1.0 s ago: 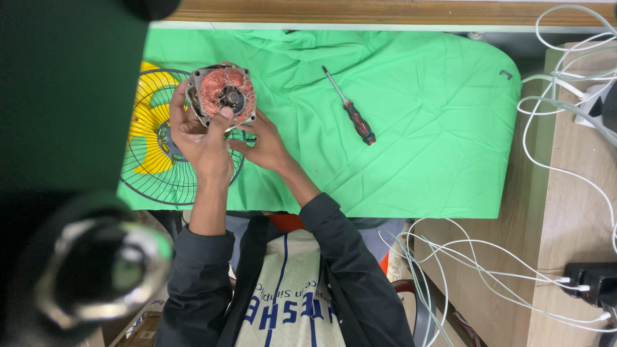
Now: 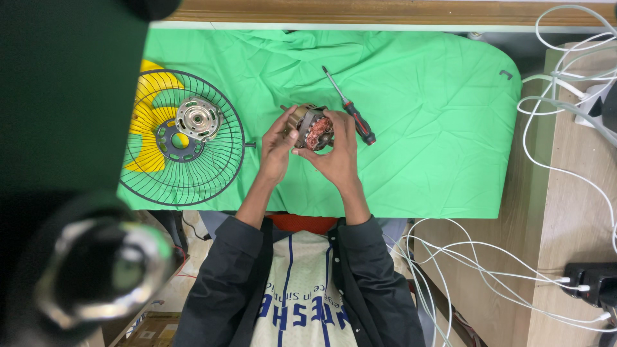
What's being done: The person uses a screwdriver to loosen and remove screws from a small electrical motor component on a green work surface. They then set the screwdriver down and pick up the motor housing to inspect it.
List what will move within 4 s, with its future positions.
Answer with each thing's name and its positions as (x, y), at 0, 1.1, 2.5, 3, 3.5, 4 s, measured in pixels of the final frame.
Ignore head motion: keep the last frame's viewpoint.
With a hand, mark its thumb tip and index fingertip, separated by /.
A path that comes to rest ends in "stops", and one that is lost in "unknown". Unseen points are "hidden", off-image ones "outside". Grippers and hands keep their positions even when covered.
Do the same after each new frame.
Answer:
electric motor with copper windings: (310, 129) (290, 131) (302, 133) (298, 131) (293, 129) (286, 127)
left hand: (296, 130)/(297, 107) (265, 123)/(275, 107) (301, 156)/(294, 108) (313, 160)/(293, 108) (307, 141)/(283, 107) (302, 134)/(271, 104)
right hand: (295, 152)/(325, 111) (278, 156)/(299, 115) (288, 152)/(314, 119) (296, 148)/(314, 119) (308, 154)/(315, 110) (359, 138)/(352, 109)

